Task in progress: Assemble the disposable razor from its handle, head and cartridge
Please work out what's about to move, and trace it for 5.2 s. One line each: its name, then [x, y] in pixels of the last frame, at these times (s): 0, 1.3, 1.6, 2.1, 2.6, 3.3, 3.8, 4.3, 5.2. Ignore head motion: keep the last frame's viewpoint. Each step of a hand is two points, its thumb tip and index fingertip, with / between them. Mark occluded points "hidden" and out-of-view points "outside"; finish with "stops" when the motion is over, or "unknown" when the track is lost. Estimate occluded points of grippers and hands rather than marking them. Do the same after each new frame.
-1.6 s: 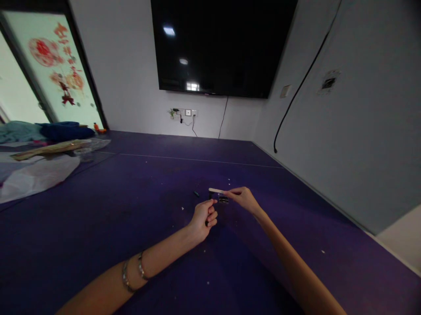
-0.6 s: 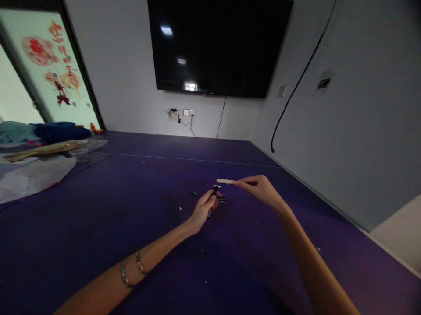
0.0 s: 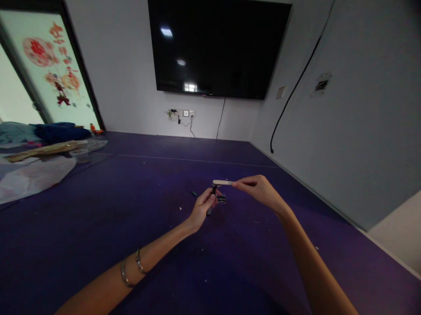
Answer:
black and grey razor handle: [211, 201] [204, 191] [203, 187] [203, 187] [204, 188] [205, 189] [205, 190] [206, 193] [204, 194]
cream toothbrush: [234, 183] [235, 170] [229, 194] [210, 210] stops
left hand: [216, 195]/[220, 196] [209, 184]/[213, 184] [207, 180]/[212, 181] [207, 180]/[212, 182] [208, 182]/[213, 183] [208, 182]/[213, 184] [209, 184]/[214, 185] [210, 187]/[215, 188] [209, 187]/[212, 189]
right hand: [235, 185]/[233, 189] [239, 178]/[234, 178] [228, 188]/[229, 198] [213, 204]/[216, 206] [212, 204]/[216, 207] [210, 205]/[214, 208] [227, 197]/[226, 196] [224, 199]/[221, 198] [227, 194]/[221, 194]

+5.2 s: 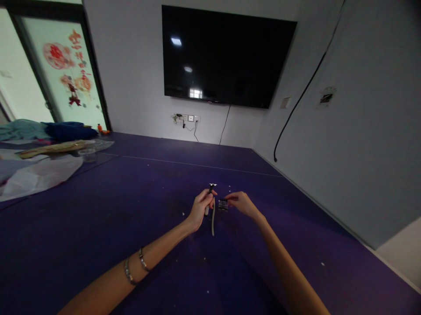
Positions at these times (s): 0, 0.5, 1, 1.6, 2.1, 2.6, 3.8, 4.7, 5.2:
black and grey razor handle: [209, 200] [207, 201] [216, 206] [215, 207] [215, 207] [216, 207] [213, 206] [211, 195] [207, 209]
dark razor blade cartridge: [224, 200] [223, 195] [221, 188] [218, 190] [218, 190] [218, 190] [216, 186] [211, 175] [208, 195]
left hand: [213, 194]/[216, 196] [213, 197]/[214, 197] [221, 204]/[217, 203] [221, 205]/[218, 204] [221, 204]/[217, 204] [222, 205]/[218, 204] [217, 196]/[216, 196] [205, 182]/[212, 184] [178, 172]/[185, 171]
right hand: [230, 201]/[224, 201] [229, 198]/[223, 194] [228, 190]/[223, 182] [225, 192]/[219, 182] [225, 192]/[219, 184] [225, 193]/[223, 189] [226, 190]/[223, 179] [209, 198]/[214, 208] [207, 210]/[210, 212]

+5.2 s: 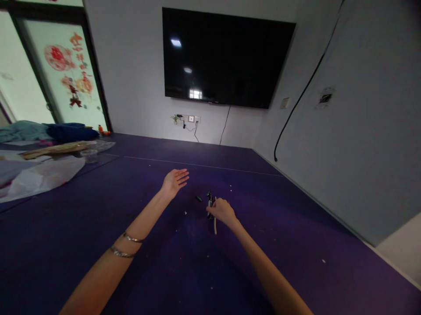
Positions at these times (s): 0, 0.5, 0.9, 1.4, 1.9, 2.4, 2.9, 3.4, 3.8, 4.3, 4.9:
dark razor cartridge with green strip: [199, 199] [199, 199] [199, 199] [199, 198] [200, 198] [205, 192] [216, 193] [218, 194] [218, 197] [217, 199] [219, 200]
left hand: [179, 172]/[187, 171] [183, 173]/[187, 172] [190, 189]/[192, 187] [200, 201]/[197, 195] [201, 202]/[200, 197] [206, 197]/[207, 190] [216, 202]/[219, 192] [213, 199]/[219, 192] [213, 199]/[219, 196] [211, 199]/[214, 201] [214, 201]/[216, 203]
right hand: [209, 209]/[211, 211] [207, 210]/[210, 208] [213, 202]/[216, 204] [233, 201]/[232, 203] [234, 199]/[231, 201] [228, 195]/[226, 195] [218, 198]/[218, 191] [221, 198]/[220, 189] [222, 199]/[219, 192] [222, 201]/[220, 201] [224, 202]/[222, 201]

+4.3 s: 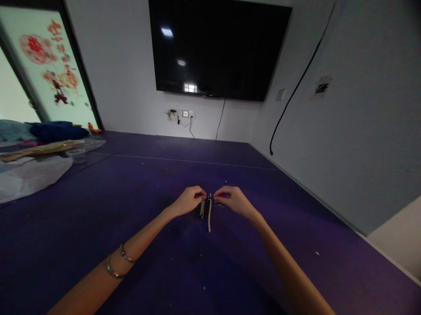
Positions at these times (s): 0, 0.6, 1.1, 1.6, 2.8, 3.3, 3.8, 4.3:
dark razor cartridge with green strip: [210, 197] [212, 198] [221, 193] [222, 199] stops
left hand: [204, 197]/[208, 198] [207, 198]/[210, 200] [215, 202]/[219, 192] [215, 206]/[220, 194] stops
right hand: [216, 198]/[213, 198] [218, 199]/[215, 198] [228, 194]/[226, 193] [226, 200]/[224, 199] [225, 202]/[222, 201] stops

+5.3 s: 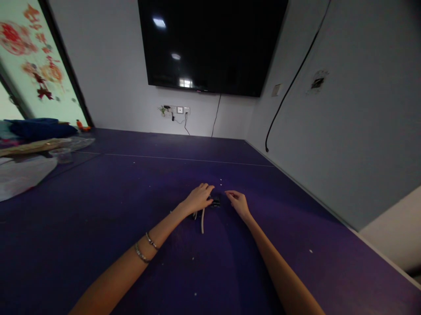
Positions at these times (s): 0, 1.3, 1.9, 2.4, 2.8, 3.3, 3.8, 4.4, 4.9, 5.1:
black and grey razor handle: [195, 214] [196, 200] [204, 199] [246, 203] [264, 211] [261, 207] [265, 213] stops
cream toothbrush: [203, 216] [203, 216] [203, 216] [203, 216] [203, 215] [204, 214] [223, 216] [256, 213] [282, 220] [280, 218]
dark razor blade cartridge: hidden [198, 189] [206, 184] [242, 186] [256, 198] stops
left hand: [213, 199]/[215, 188] [197, 207]/[193, 210] [204, 208]/[198, 207] [203, 216]/[197, 218] [206, 211]/[199, 213] [206, 212]/[202, 214] [221, 214]/[217, 213] [231, 212]/[226, 209] [210, 207]/[212, 195] [211, 206]/[212, 194]
right hand: [227, 193]/[224, 193] [227, 194]/[224, 194] [202, 197]/[206, 194] [244, 199]/[243, 196] [263, 209]/[262, 209] [263, 208]/[260, 208] [226, 203]/[227, 199] [252, 200]/[247, 197] [275, 209]/[272, 211] [272, 209]/[270, 210]

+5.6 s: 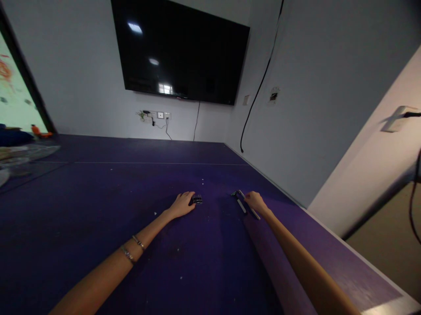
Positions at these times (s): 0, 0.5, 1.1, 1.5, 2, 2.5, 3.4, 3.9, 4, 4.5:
clear razor cartridge tray: [197, 199] [210, 204] [238, 204] [258, 199] [255, 201] stops
left hand: [194, 204]/[196, 194] [207, 208]/[208, 195] [217, 216]/[219, 201] [197, 211]/[200, 201] [191, 212]/[194, 204] [187, 212]/[191, 205] [160, 202]/[162, 197] stops
right hand: [246, 200]/[245, 201] [230, 207]/[227, 193] [238, 213]/[233, 200] [262, 204]/[255, 196] [259, 206]/[251, 199] [259, 205]/[250, 197] [208, 199]/[205, 193] stops

